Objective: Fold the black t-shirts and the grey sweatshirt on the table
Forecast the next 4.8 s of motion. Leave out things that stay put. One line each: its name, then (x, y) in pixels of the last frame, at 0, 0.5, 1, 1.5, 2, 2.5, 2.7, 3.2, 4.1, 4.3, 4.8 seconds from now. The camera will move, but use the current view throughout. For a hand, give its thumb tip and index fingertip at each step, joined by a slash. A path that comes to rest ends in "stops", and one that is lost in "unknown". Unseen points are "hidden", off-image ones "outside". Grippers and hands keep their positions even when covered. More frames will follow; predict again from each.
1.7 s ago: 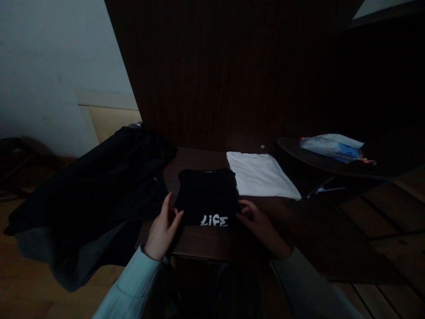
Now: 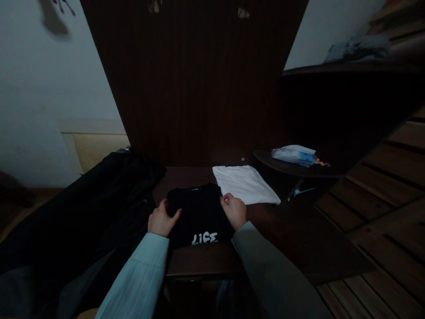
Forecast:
black t-shirt with white "Life" lettering: (197, 214) (196, 209) (198, 215) (203, 209) (240, 169) (241, 177) (241, 177) (238, 176) (243, 178) stops
left hand: (177, 208)/(166, 200) (177, 209)/(174, 194) (178, 214)/(178, 202) (187, 204)/(190, 194) (222, 170)/(222, 161) (225, 177)/(228, 173) (225, 177)/(227, 171) (229, 182)/(227, 174) (157, 186)/(151, 179) (152, 187)/(150, 180) (157, 189)/(154, 182)
right hand: (223, 197)/(223, 201) (211, 206)/(215, 191) (210, 204)/(208, 199) (210, 200)/(212, 185) (248, 164)/(249, 155) (258, 178)/(258, 172) (262, 175)/(260, 168) (236, 180)/(235, 175) (239, 183)/(237, 180) stops

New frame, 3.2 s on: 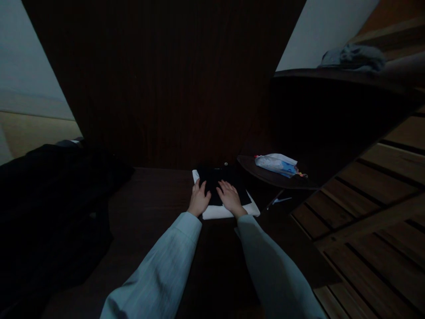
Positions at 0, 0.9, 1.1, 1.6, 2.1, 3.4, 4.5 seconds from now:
black t-shirt with large print: (53, 204) (53, 204) (53, 204) (53, 204) (53, 204) (53, 204) outside
left hand: (209, 192)/(207, 182) (113, 196)/(106, 186) (104, 198)/(104, 187) (110, 202)/(107, 191) (122, 203)/(120, 196) (111, 200)/(114, 184) (115, 205)/(93, 184)
right hand: (217, 189)/(216, 183) (219, 194)/(218, 189) (219, 194)/(217, 190) (219, 194)/(216, 191) (219, 194)/(216, 192) (219, 194)/(216, 192) (203, 199)/(198, 193)

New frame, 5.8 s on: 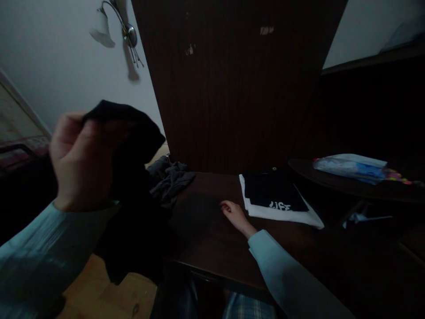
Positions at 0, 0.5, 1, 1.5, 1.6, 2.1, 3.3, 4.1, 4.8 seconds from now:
black t-shirt with large print: (126, 195) (187, 221) (198, 229) (200, 239) (198, 239) (199, 235) (197, 234) (176, 232) (160, 261)
left hand: (113, 121)/(113, 119) (209, 155)/(206, 135) (214, 175)/(215, 165) (216, 212)/(208, 216) (216, 215)/(207, 215) (205, 214)/(210, 206) (199, 207)/(196, 200) (147, 195)/(154, 190) (52, 166)/(85, 151)
right hand: (223, 209)/(219, 207) (211, 233)/(206, 213) (214, 219)/(214, 219) (222, 210)/(215, 203) (225, 209)/(216, 202) (224, 207)/(220, 201) (244, 194)/(243, 194) (234, 221)/(239, 216) unknown

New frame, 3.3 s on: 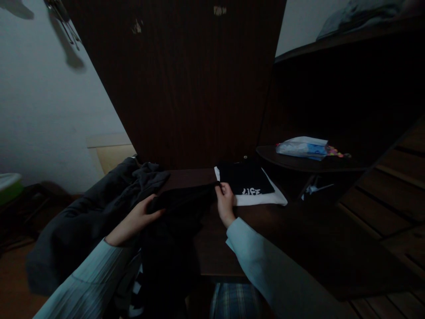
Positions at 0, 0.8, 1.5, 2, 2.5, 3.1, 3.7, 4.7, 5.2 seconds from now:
black t-shirt with large print: (169, 239) (143, 243) hidden hidden (191, 241) (198, 226) (199, 237) (196, 234) (201, 235)
left hand: (166, 210)/(165, 202) (100, 209)/(112, 200) unknown
right hand: (216, 187)/(216, 187) (208, 216)/(213, 209) unknown

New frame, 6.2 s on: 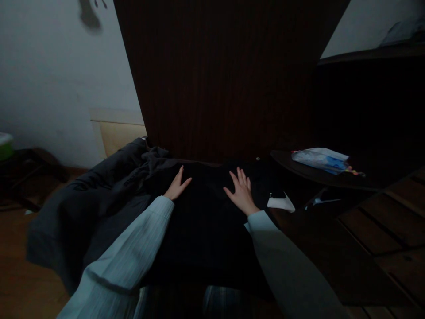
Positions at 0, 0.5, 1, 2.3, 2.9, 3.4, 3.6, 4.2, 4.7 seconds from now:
black t-shirt with large print: (207, 225) (205, 227) (198, 227) (198, 230) (197, 228) (196, 230) (196, 230) (193, 231) (194, 232)
left hand: (190, 179)/(183, 166) (194, 193)/(192, 182) (190, 194)/(194, 181) (185, 182)/(183, 180) (155, 203)/(166, 199) (149, 202)/(154, 204) (148, 202)/(152, 203) (144, 201)/(144, 200) (141, 203)/(138, 201)
right hand: (225, 187)/(229, 172) (208, 204)/(208, 192) (192, 190)/(194, 184) (193, 191)/(197, 179) (193, 196)/(192, 191) (194, 196)/(191, 191) (194, 195)/(190, 190) (192, 200)/(187, 197) (192, 200)/(189, 199)

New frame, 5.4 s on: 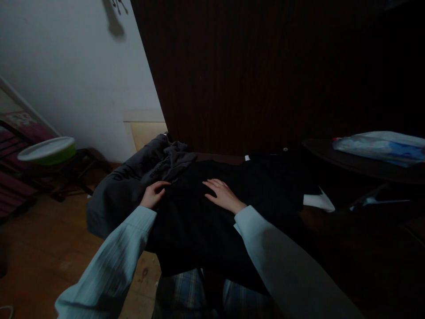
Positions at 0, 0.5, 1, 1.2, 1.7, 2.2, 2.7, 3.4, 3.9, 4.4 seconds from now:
left hand: (165, 190)/(170, 186) (166, 191)/(164, 188) (164, 192)/(167, 192) (164, 190)/(166, 192) (165, 190)/(167, 193) (165, 190)/(167, 193) (165, 190)/(167, 192) (180, 179)/(183, 178) (204, 175)/(199, 168) (204, 175)/(198, 168)
right hand: (206, 195)/(202, 183) (208, 192)/(203, 190) (210, 189)/(207, 190) (206, 190)/(206, 190) (205, 191)/(203, 186) (205, 192)/(204, 191) (206, 191)/(205, 195) (206, 190)/(205, 192) stops

